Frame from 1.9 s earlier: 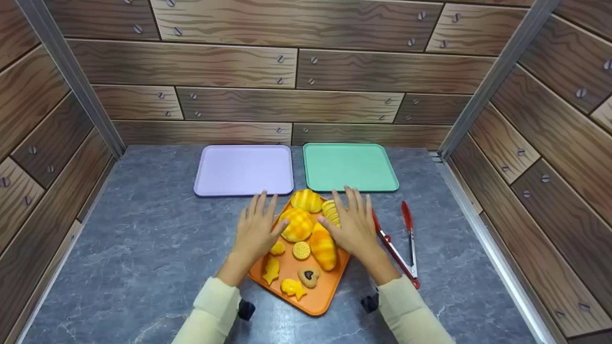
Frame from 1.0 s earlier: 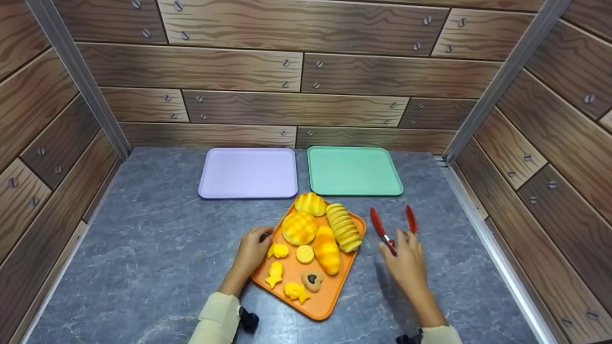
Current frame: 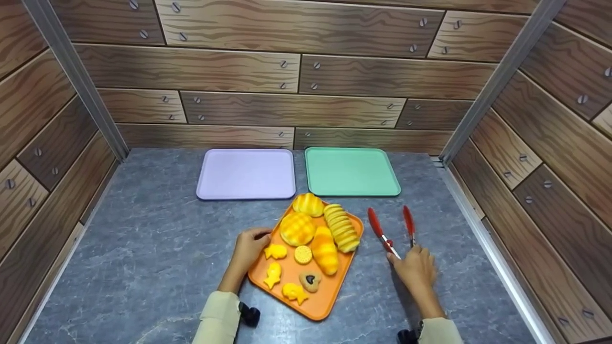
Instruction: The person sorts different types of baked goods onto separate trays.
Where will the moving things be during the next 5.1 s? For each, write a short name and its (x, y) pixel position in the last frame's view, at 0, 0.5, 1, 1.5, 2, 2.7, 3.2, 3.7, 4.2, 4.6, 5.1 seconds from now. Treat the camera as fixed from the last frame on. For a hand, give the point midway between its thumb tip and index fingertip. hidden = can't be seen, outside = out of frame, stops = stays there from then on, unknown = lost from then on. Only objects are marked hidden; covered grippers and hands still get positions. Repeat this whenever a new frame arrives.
red-tipped metal tongs: (401, 247) (401, 244) (402, 245) (385, 247) (370, 255) (369, 256) (370, 255) (373, 253) (378, 246) (386, 233) (397, 214)
ridged spiral bread roll: (340, 227) (340, 227) (340, 227) (340, 227) (340, 227) (339, 226) (340, 225) (343, 222) (350, 213) (359, 199) (377, 185)
right hand: (407, 257) (411, 254) (409, 253) (400, 258) (390, 267) (388, 267) (389, 267) (391, 265) (396, 257) (401, 246) (409, 232)

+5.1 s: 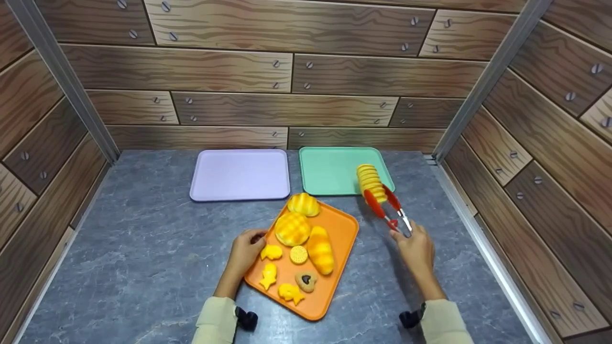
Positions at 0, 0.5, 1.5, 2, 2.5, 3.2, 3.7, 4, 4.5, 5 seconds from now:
red-tipped metal tongs: (391, 212) (391, 199) (396, 198) (399, 200) (383, 210) (348, 219) (340, 219) stops
ridged spiral bread roll: (371, 183) (376, 173) stops
right hand: (404, 230) (404, 217) (407, 213) (411, 216) (399, 224) (366, 230) (357, 227) stops

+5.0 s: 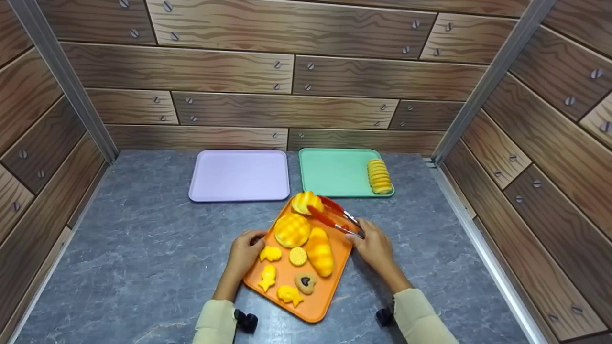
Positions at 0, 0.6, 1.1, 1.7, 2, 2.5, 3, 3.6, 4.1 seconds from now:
red-tipped metal tongs: (339, 218) (356, 207) (374, 201) (376, 201) (376, 202) (370, 209) (340, 230) (320, 243) (317, 240)
small striped croissant bun: (307, 203) (330, 186) (354, 179) (358, 180) stops
right hand: (358, 229) (373, 221) (388, 215) (389, 215) (389, 217) (384, 225) (361, 241) (340, 249) (337, 246)

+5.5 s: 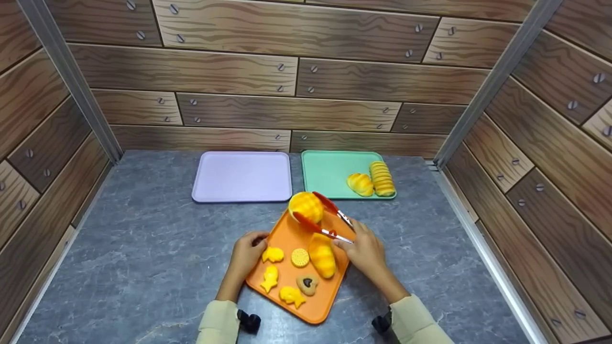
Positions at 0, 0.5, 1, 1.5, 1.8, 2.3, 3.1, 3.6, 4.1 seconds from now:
red-tipped metal tongs: (330, 221) (335, 213) (337, 210) (341, 205) (344, 200) (342, 191) (330, 178) (330, 178) (340, 194)
round crosshatched bun: (306, 207) (312, 199) (315, 195) (320, 190) (325, 186) (327, 176) (320, 166) stops
right hand: (349, 232) (353, 227) (355, 224) (356, 219) (359, 215) (357, 203) (344, 191) (345, 192) (356, 207)

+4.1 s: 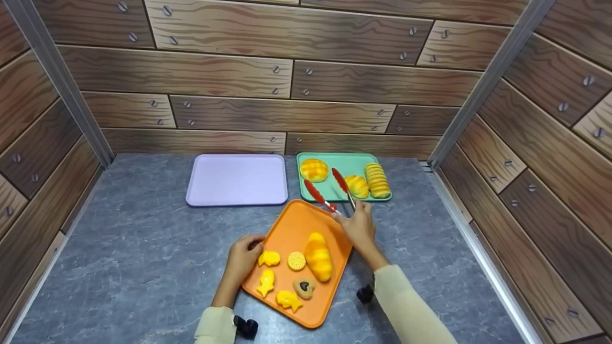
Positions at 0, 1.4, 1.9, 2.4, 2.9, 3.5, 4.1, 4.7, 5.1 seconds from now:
red-tipped metal tongs: (336, 196) (344, 267) (345, 274) (345, 275) (345, 273) (353, 246) (354, 220) (347, 206) (344, 200)
long orange-striped loaf: (318, 257) (318, 257) (318, 257) (318, 256) (319, 253) (331, 224) (337, 202) (333, 189) (332, 184)
right hand: (352, 209) (362, 280) (362, 289) (362, 290) (363, 288) (370, 260) (369, 234) (361, 221) (358, 214)

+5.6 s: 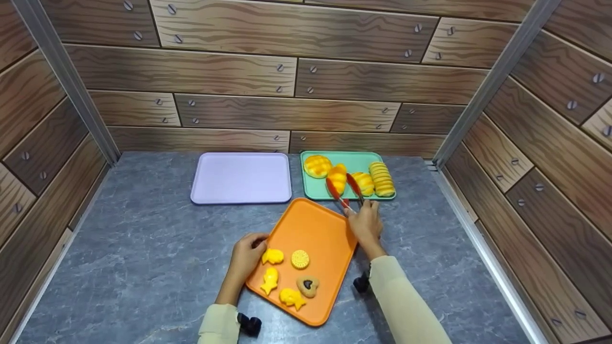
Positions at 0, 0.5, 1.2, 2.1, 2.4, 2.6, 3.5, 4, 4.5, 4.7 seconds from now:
red-tipped metal tongs: (349, 196) (352, 201) (350, 241) (340, 262) (336, 263) (336, 261) (335, 255) (327, 238) (313, 212) (308, 206)
small round yellow cookie: (300, 259) (300, 259) (300, 259) (300, 259) (300, 259) (300, 256) (303, 245) (297, 225) (288, 200) (285, 195)
right hand: (361, 209) (364, 214) (367, 251) (357, 268) (355, 267) (355, 265) (355, 262) (346, 244) (331, 220) (327, 213)

